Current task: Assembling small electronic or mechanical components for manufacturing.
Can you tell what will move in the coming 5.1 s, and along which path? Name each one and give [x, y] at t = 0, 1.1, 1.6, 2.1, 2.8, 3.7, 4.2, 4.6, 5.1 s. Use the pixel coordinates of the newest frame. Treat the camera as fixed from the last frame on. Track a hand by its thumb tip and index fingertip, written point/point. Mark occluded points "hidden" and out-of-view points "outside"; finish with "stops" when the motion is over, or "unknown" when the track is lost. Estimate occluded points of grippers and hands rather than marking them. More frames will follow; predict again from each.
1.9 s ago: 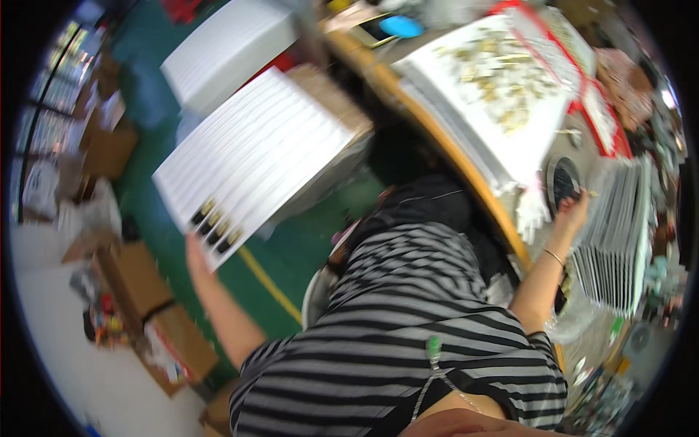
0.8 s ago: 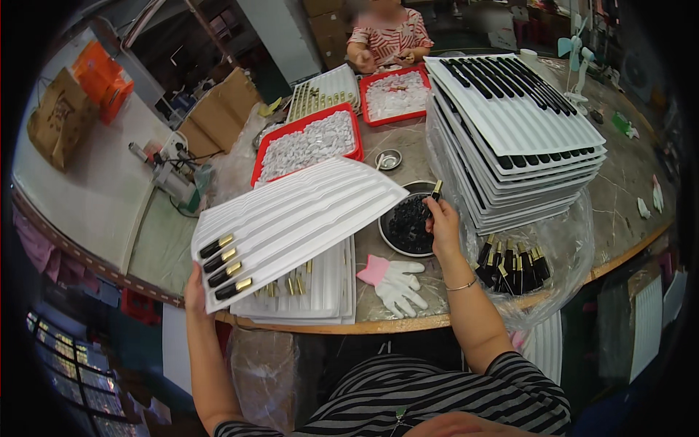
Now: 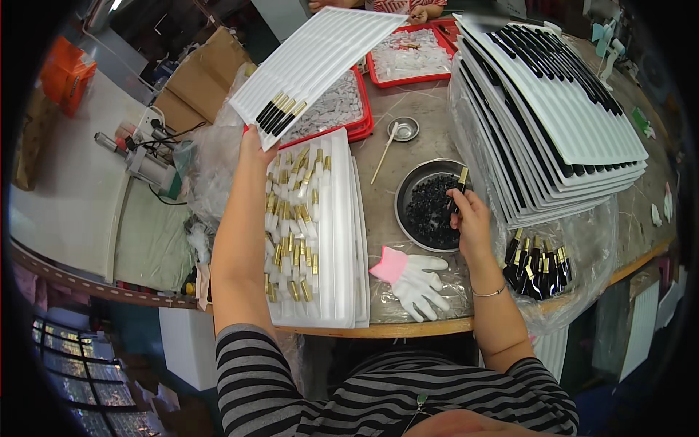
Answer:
white ridged plastic tray with a few black tubes: [311, 66] [312, 63] [320, 115] stops
black cosmetic tube with gold tip: [459, 189] [463, 188] [432, 200] [400, 217] [407, 215] [404, 215] [403, 212] [405, 213] [403, 208]
tiny black plastic part: hidden hidden hidden hidden [439, 211] [417, 220] [416, 220] [417, 220] [424, 212]
left hand: [252, 122]/[264, 113] [326, 71]/[334, 77] [429, 194]/[433, 190] [390, 206]/[405, 202] [410, 221]/[414, 208] [413, 222]/[413, 212] [415, 224]/[412, 211] [414, 224]/[411, 211] [412, 218]/[413, 204]
right hand: [458, 192]/[452, 199] [462, 193]/[452, 193] [427, 220]/[432, 210] [437, 234]/[440, 227] [445, 216]/[444, 210] [424, 227]/[422, 215] [424, 226]/[427, 220] [425, 225]/[427, 221] [429, 218]/[430, 213]

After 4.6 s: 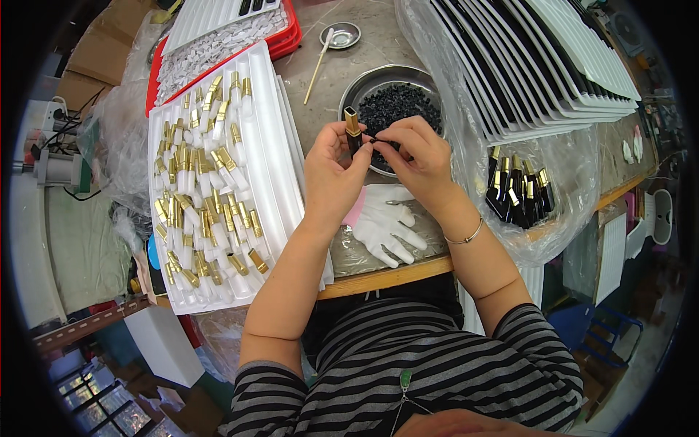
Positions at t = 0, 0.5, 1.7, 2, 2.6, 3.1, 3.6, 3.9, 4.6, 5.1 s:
black cosmetic tube with gold tip: [354, 133] [350, 127] [349, 123] [352, 122] [361, 121] stops
tiny black plastic part: [372, 140] [379, 129] [381, 122] [385, 120] hidden hidden hidden hidden hidden hidden
right hand: [383, 145]/[387, 140] [387, 136]/[387, 129] [390, 126]/[387, 121] [393, 125]/[390, 120] [380, 135]/[378, 134] [381, 134]/[380, 129] [377, 146]/[377, 138] [377, 145]/[376, 139] [380, 133]/[377, 132] [380, 132]/[378, 133]

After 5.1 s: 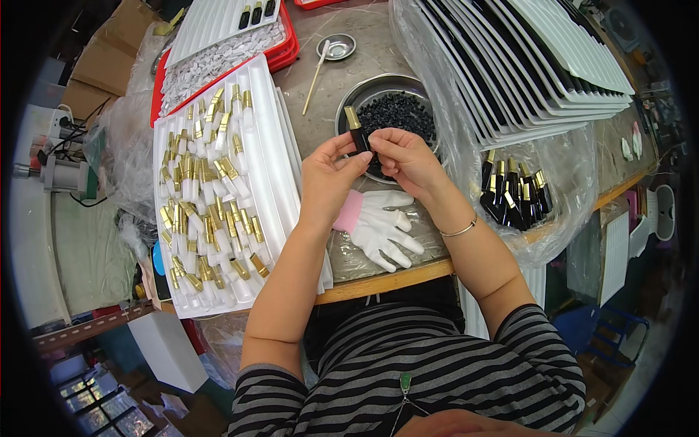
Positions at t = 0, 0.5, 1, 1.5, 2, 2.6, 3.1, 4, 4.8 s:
left hand: [369, 156]/[358, 136] [370, 155]/[359, 138] [358, 143]/[359, 137] [358, 142]/[358, 135] [351, 139]/[358, 134] [354, 140]/[353, 134] [359, 142]/[355, 136] stops

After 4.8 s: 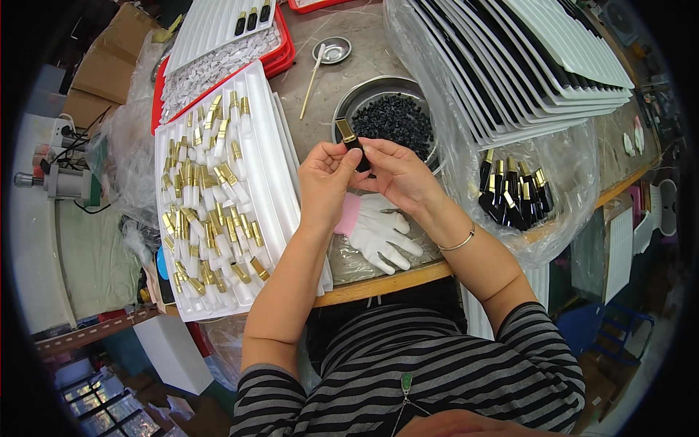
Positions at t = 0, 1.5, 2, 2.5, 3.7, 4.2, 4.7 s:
left hand: [357, 150]/[352, 151] [349, 147]/[354, 131] stops

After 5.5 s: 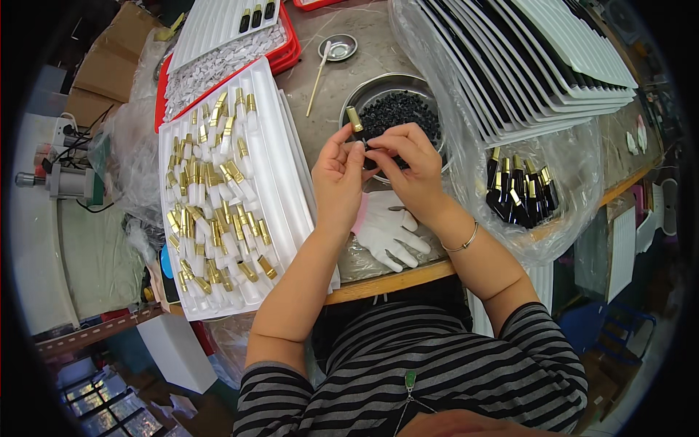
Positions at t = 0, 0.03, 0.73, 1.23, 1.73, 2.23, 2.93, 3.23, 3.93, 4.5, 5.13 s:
right hand: [376, 154]/[378, 139] [377, 154]/[379, 141] [382, 150]/[384, 145] [381, 151]/[385, 146] [382, 151]/[390, 148] [379, 155]/[384, 152] [375, 150]/[376, 148] [379, 143]/[376, 142] [368, 156]/[365, 146] [377, 144]/[365, 143] [382, 134]/[372, 147]

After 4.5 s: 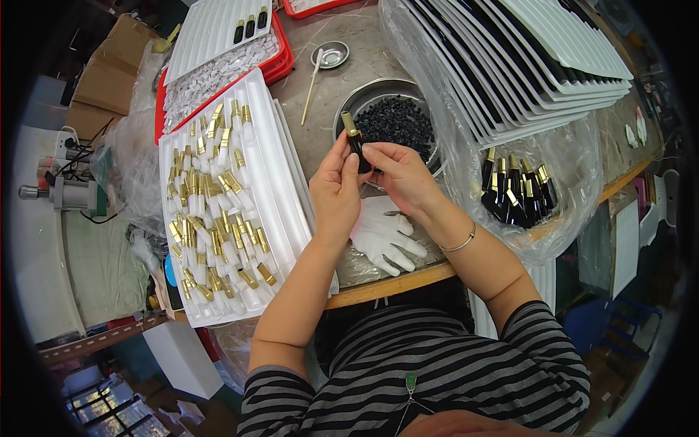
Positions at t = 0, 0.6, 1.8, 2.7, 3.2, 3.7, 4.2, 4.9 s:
left hand: [354, 154]/[346, 131] [353, 154]/[359, 140] stops
right hand: [370, 150]/[358, 150] [374, 141]/[364, 154] [369, 146]/[372, 168] [364, 160]/[362, 165] [364, 160]/[363, 170] stops

